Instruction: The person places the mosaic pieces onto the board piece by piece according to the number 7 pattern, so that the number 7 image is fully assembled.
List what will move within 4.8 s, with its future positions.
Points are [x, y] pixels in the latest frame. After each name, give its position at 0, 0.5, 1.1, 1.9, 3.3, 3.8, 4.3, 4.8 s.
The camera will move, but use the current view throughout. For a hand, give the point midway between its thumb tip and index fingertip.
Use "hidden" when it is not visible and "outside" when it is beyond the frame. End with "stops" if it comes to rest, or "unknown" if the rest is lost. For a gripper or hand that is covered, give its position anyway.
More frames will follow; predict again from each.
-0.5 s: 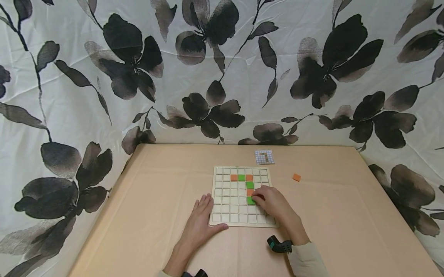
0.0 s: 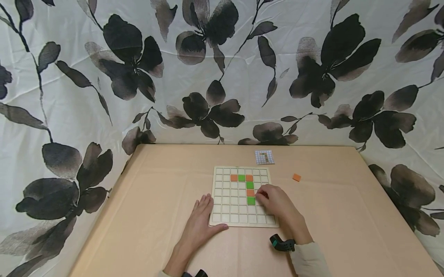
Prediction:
right hand: [255, 198] [256, 197] [260, 193] [273, 184] [289, 180] stops

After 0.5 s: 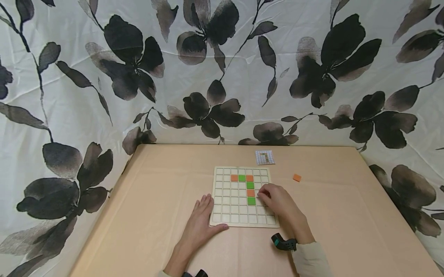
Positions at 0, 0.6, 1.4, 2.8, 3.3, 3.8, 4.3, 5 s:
right hand: [257, 197] [261, 194] [274, 184] [289, 180] [294, 180] [293, 181] [292, 182] [290, 185]

